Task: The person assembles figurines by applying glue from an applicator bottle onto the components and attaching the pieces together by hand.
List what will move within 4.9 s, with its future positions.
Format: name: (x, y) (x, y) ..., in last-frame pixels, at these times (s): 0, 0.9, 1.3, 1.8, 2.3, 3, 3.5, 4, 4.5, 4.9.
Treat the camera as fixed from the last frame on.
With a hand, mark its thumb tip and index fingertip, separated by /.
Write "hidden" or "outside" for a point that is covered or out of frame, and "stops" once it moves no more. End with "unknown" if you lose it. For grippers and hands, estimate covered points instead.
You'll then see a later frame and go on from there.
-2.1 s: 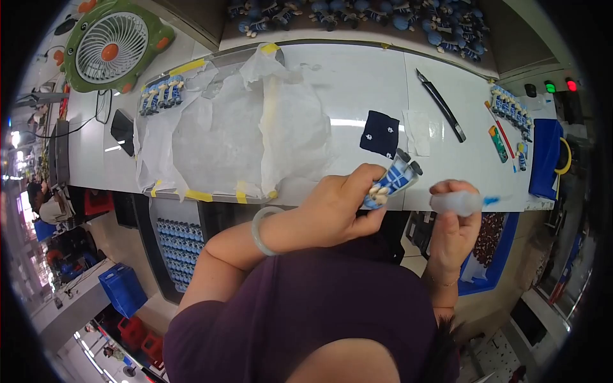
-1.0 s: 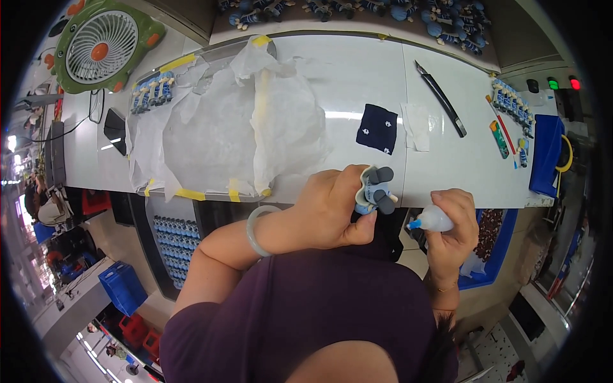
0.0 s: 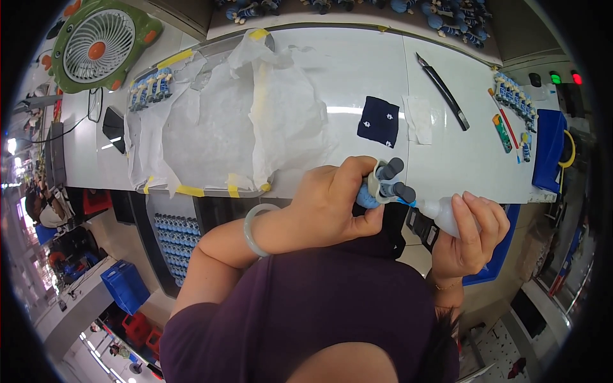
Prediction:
blue-haired figurine: (382, 186) (381, 180) (360, 167) (343, 148) (244, 104) (175, 82) (177, 80) (171, 82) (166, 80) (166, 80)
glue bottle with blue needle tip: (445, 214) (447, 211) (468, 152) (466, 137) (461, 135) (464, 139) (463, 140) (459, 135) (460, 137) (454, 137)
left hand: (369, 206)/(372, 161) (367, 200)/(371, 154) (349, 193)/(357, 162) (340, 183)/(344, 131) (170, 73)/(163, 92) (181, 98)/(184, 67) (183, 95)/(185, 64) (176, 99)/(172, 69) (244, 77)/(250, 49) unknown
right hand: (449, 209)/(451, 200) (457, 211)/(455, 197) (456, 155)/(467, 144) (451, 140)/(461, 131) (448, 137)/(457, 128) (450, 140)/(461, 130) (448, 141)/(458, 132) (446, 137)/(455, 128) stops

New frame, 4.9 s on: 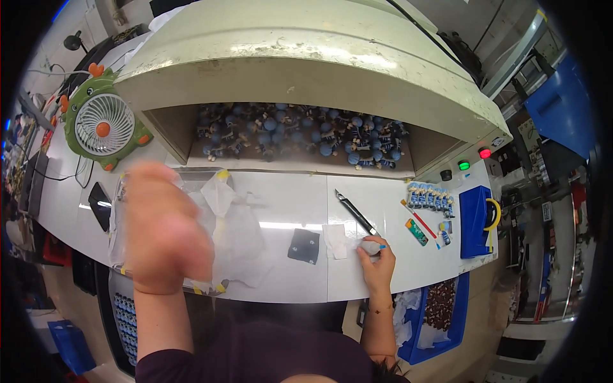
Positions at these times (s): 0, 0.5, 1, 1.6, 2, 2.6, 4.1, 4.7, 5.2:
glue bottle with blue needle tip: (371, 247) (370, 248) (370, 246) (373, 245) (374, 245) (376, 246) (356, 247) (342, 250) (331, 237)
blue-haired figurine: hidden hidden hidden (265, 249) (192, 232) (295, 277) (305, 273) (295, 277) (306, 274)
left hand: (202, 220)/(206, 209) (308, 119)/(313, 109) (314, 99)/(315, 89) (256, 255)/(263, 247) (192, 242)/(193, 220) (302, 298)/(303, 258) (307, 288)/(311, 258) (300, 290)/(301, 258) (309, 288)/(311, 256)
right hand: (360, 251)/(368, 241) (360, 249)/(368, 241) (360, 249)/(368, 241) (362, 249)/(368, 240) (364, 248)/(371, 240) (368, 248)/(377, 239) (352, 253)/(358, 242) (337, 256)/(344, 244) (327, 244)/(330, 231)

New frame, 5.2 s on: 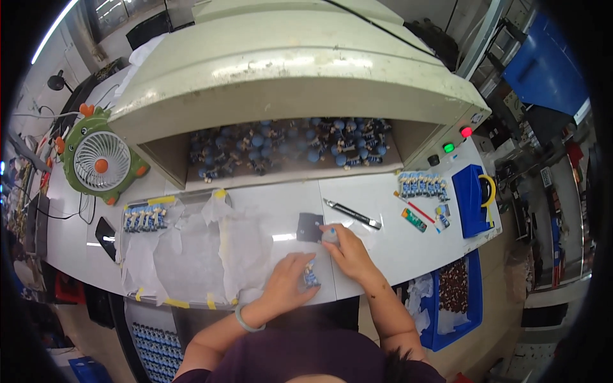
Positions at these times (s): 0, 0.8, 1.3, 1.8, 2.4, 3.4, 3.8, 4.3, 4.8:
glue bottle with blue needle tip: (329, 237) (346, 241) (343, 257) (337, 272) (337, 276) (331, 284) (339, 283) (344, 284) (344, 287)
blue-haired figurine: (310, 275) (305, 290) (299, 274) (295, 283) (288, 280) (287, 275) (292, 279) (306, 278) (304, 280)
left hand: (315, 288)/(312, 257) (313, 301)/(307, 272) (308, 303)/(305, 253) (281, 290)/(315, 283) (298, 296)/(295, 286) (297, 302)/(297, 274) (296, 302)/(293, 271) (297, 300)/(303, 273) (299, 301)/(297, 278)
right hand: (326, 244)/(328, 231) (340, 248)/(341, 239) (333, 265)/(335, 252) (316, 289)/(322, 270) (325, 289)/(329, 274) (323, 294)/(325, 280) (327, 294)/(328, 279) (339, 286)/(337, 272) (349, 284)/(343, 274)

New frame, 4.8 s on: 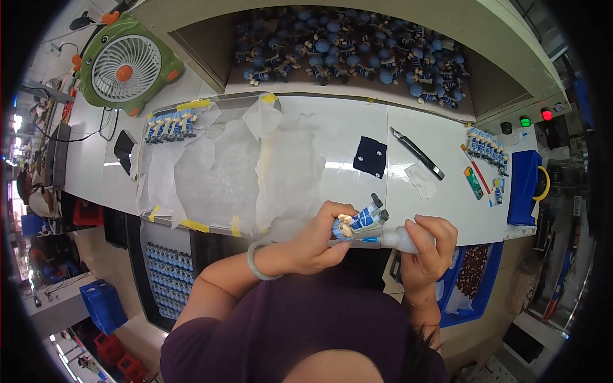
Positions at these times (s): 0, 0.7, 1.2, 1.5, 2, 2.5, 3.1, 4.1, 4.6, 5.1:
glue bottle with blue needle tip: (402, 239) (409, 243) (411, 244) (428, 224) (412, 213) (405, 201) (401, 239) (405, 239) (406, 241) (420, 239)
blue-haired figurine: (359, 220) (360, 224) (363, 224) (354, 214) (363, 222) (351, 221) (351, 214) (357, 213) (354, 214) (348, 211)
left hand: (346, 246)/(352, 216) (349, 247)/(355, 217) (351, 249)/(357, 218) (342, 242)/(349, 213) (348, 246)/(355, 217) (350, 251)/(362, 223) (347, 235)/(346, 202) (355, 230)/(349, 199) (352, 231)/(347, 201) (347, 232)/(345, 195)
right hand: (406, 237)/(407, 224) (414, 241)/(408, 231) (419, 241)/(411, 230) (408, 231)/(420, 214) (380, 225)/(399, 207) (385, 220)/(393, 202) (398, 239)/(404, 226) (412, 238)/(410, 227) (418, 244)/(410, 230) (420, 237)/(421, 225)

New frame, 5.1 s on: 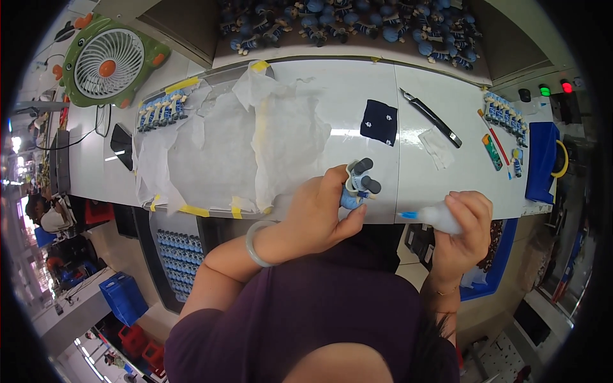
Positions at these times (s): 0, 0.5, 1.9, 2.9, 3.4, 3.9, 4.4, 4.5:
glue bottle with blue needle tip: (440, 217) (441, 175) (444, 197) (421, 215) (415, 213) (421, 211) (421, 212) (424, 216)
blue-haired figurine: (357, 185) (356, 182) (386, 192) (370, 187) (353, 181) (349, 203) stops
left hand: (357, 208)/(352, 167) (351, 207)/(355, 174) (371, 205)/(382, 179) (372, 225)/(366, 176) (367, 218)/(359, 180) (358, 242)/(364, 210) (353, 248)/(365, 211) (353, 253)/(368, 208)
right hand: (439, 214)/(442, 201) (425, 179)/(436, 165) (402, 206)/(427, 187) (405, 230)/(412, 206) (399, 229)/(405, 204) (401, 224)/(409, 202) (414, 214)/(419, 197) (422, 212)/(425, 197)

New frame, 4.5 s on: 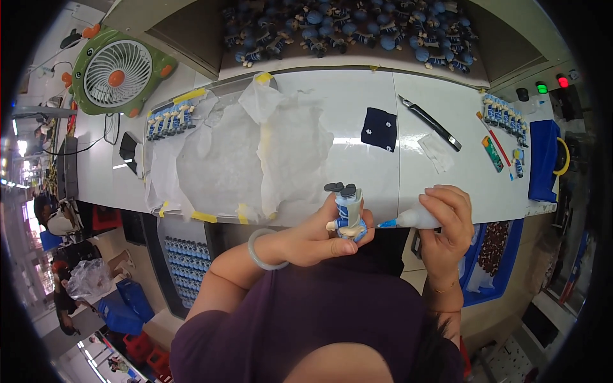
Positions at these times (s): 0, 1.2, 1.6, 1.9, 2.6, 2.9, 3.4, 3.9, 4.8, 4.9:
glue bottle with blue needle tip: (420, 217) (432, 233) (446, 195) (464, 169) (476, 174) stops
blue-haired figurine: (348, 212) (351, 216) (348, 199) (358, 188) (367, 192) (382, 208) (385, 221) (386, 216) (388, 223) (388, 223)
left hand: (352, 254)/(366, 211) (355, 264)/(363, 219) (355, 244)/(365, 197) (361, 221)/(364, 185) (365, 224)/(372, 182) (371, 238)/(382, 200) (373, 254)/(384, 216) (374, 252)/(376, 219) (373, 261)/(379, 224) (373, 260)/(380, 223)
right hand: (420, 215)/(421, 199) (424, 235)/(425, 225) (441, 195)/(445, 183) (452, 172)/(467, 161) (471, 177)/(485, 170) (403, 225)/(379, 221) (386, 231)/(360, 228) (386, 226)/(373, 236) (388, 243)/(362, 218) (388, 242)/(361, 219)

